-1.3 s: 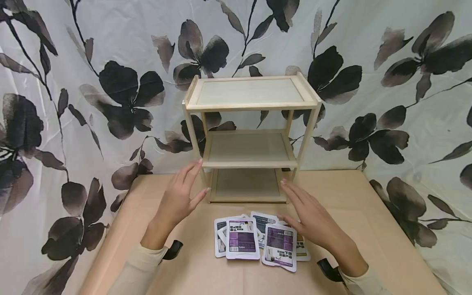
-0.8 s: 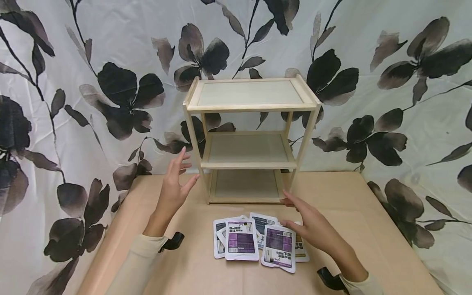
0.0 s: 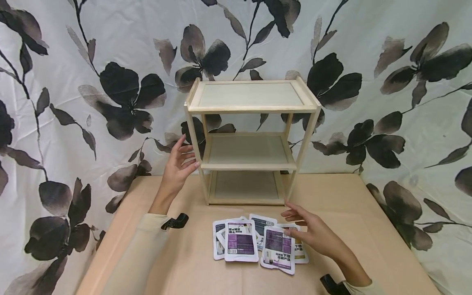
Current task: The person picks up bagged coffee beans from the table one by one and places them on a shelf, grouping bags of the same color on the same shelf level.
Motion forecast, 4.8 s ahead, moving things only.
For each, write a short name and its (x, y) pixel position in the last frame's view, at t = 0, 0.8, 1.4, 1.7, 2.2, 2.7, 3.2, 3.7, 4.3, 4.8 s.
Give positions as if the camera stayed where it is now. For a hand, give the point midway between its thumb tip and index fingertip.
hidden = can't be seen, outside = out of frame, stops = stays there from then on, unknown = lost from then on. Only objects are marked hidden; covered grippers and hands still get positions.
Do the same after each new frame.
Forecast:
purple and white coffee bag: (279, 249) (279, 249) (279, 249) (279, 249) (278, 250) (274, 246) (272, 250) (269, 254) (266, 257) (273, 256)
right hand: (290, 217) (292, 224) (292, 231) (287, 235) (286, 233) (283, 240) (281, 243) (281, 248) (274, 254) (280, 246)

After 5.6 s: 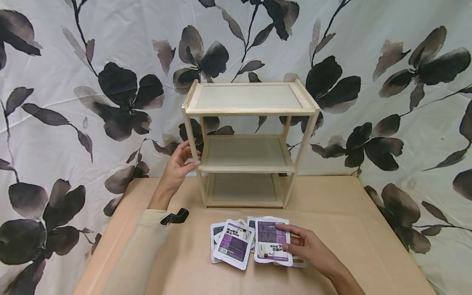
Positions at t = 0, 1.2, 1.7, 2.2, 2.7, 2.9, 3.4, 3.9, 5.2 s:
purple and white coffee bag: (273, 241) (279, 208) (282, 192) (297, 168) (295, 144) (293, 135) (290, 117) (292, 99) (281, 89)
right hand: (285, 237) (293, 203) (298, 188) (314, 163) (314, 140) (313, 130) (310, 113) (312, 94) (297, 83)

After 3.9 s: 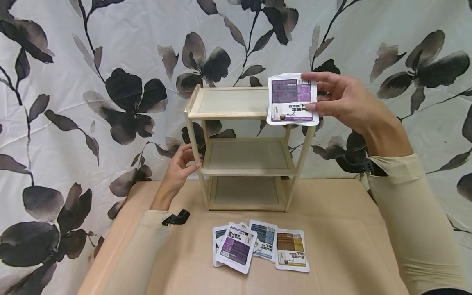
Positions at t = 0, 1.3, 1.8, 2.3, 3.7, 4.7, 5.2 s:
purple and white coffee bag: (293, 99) (282, 91) (278, 93) (276, 98) stops
right hand: (312, 94) (298, 85) (300, 84) (314, 81) (301, 145) (262, 205) (255, 219)

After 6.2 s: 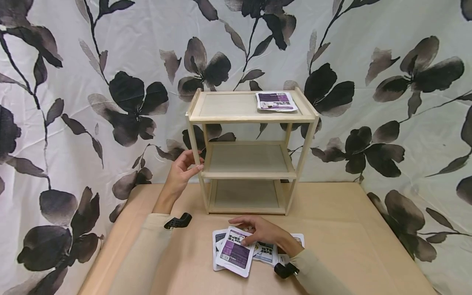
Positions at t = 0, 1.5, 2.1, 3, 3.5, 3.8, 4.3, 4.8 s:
purple and white coffee bag: (236, 252) (250, 250) (254, 250) (248, 244) (249, 243) (252, 242) (253, 238) (253, 232)
right hand: (241, 233) (256, 242) (261, 246) (256, 238) (258, 236) (260, 235) (262, 230) (263, 225)

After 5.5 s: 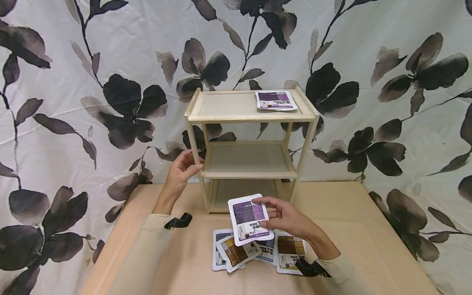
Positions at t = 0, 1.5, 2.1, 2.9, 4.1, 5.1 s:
purple and white coffee bag: (250, 220) (243, 188) (243, 170) (236, 141) (234, 100) (231, 94)
right hand: (263, 215) (260, 183) (262, 166) (255, 135) (252, 96) (248, 89)

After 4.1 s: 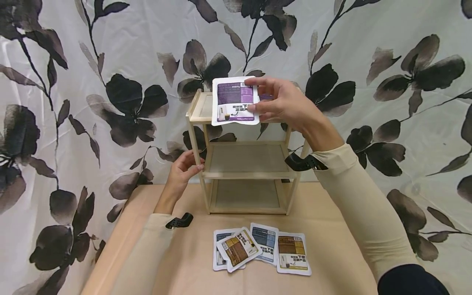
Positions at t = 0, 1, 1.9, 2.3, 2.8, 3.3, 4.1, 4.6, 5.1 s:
right hand: (253, 97) (249, 90) (253, 89) (260, 106) (258, 143) (257, 167) (259, 190) (259, 203) (257, 211)

